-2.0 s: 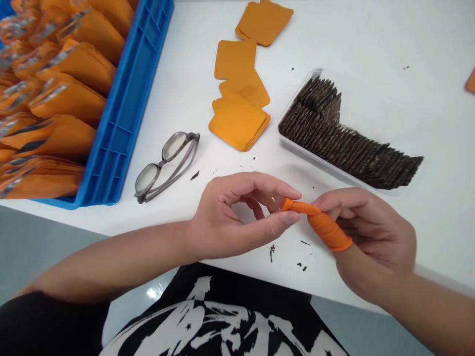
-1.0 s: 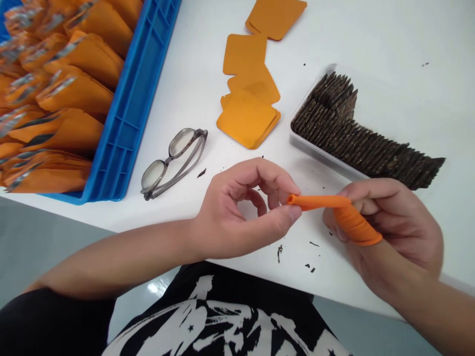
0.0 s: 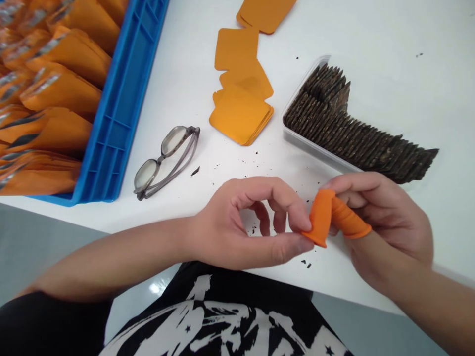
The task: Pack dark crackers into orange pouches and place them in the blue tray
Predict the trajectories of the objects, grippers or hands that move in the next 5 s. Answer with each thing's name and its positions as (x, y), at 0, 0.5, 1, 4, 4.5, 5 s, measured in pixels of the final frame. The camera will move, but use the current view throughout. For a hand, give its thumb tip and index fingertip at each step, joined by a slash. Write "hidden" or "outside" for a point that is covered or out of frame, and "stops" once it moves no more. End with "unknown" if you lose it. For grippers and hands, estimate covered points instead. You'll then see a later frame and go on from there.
orange rubber finger cot: (321, 216) (304, 173) (281, 175) (324, 235) (306, 208) (290, 209)
left hand: (310, 249)/(300, 234) (290, 189)/(274, 186) (303, 213)/(277, 208) (316, 258)/(314, 239) (314, 224)/(292, 190) (309, 239)/(319, 218)
right hand: (331, 204)/(327, 199) (336, 209)/(333, 177) (322, 237)/(309, 194) (334, 251)/(306, 252) (332, 235)/(310, 219) (321, 229)/(292, 223)

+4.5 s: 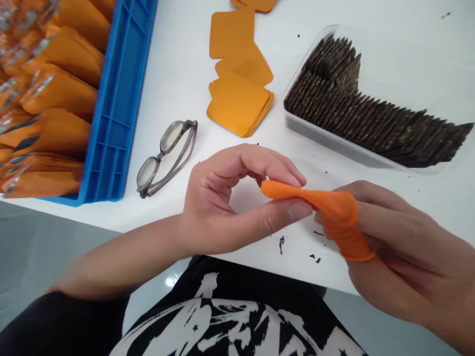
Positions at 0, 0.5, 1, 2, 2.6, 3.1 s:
orange rubber finger cot: (312, 199) (295, 201) (297, 206) (289, 231) (296, 223) (302, 234)
left hand: (322, 216)/(295, 180) (316, 233)/(327, 208) (320, 229)/(340, 214) (328, 257)/(381, 228) unknown
right hand: (342, 227)/(315, 209) (330, 221)/(296, 215) (320, 225)/(295, 232) (319, 227)/(301, 247) (314, 248)/(265, 244) (296, 287)/(288, 282)

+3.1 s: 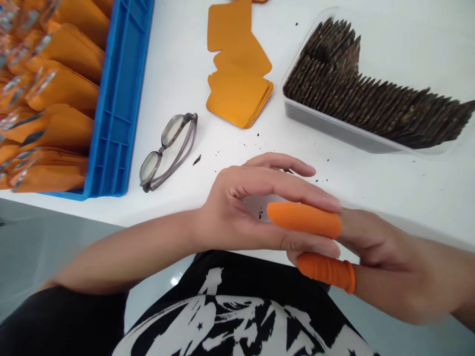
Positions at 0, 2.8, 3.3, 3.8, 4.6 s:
orange rubber finger cot: (304, 219) (323, 197) (303, 198) (300, 204) (299, 202)
left hand: (332, 260)/(336, 223) (327, 252)/(328, 184) (321, 224)/(338, 179) (323, 239)/(333, 192) (326, 233)/(350, 191)

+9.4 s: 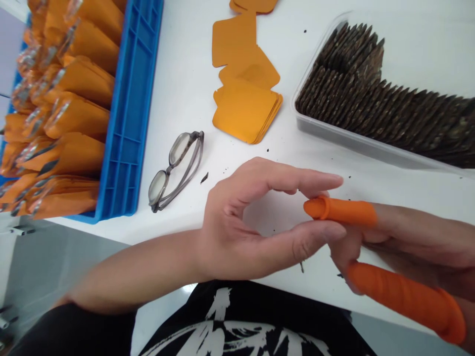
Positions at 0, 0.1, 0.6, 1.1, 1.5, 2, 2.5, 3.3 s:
orange rubber finger cot: (340, 211) (340, 212) (345, 222) (350, 224) (349, 226) (331, 209) (339, 210) (348, 218)
left hand: (374, 246)/(364, 184) (378, 243)/(372, 176) (337, 241)/(339, 221) (331, 236)/(329, 232) (331, 236)/(324, 231) (318, 218)/(316, 216) (334, 212)/(344, 214) unknown
right hand: (357, 296)/(324, 220) (359, 298)/(326, 223) (368, 281)/(342, 219) (374, 276)/(348, 228) (371, 266)/(348, 225) (360, 242)/(346, 208) (362, 256)/(342, 221) (362, 271)/(332, 221)

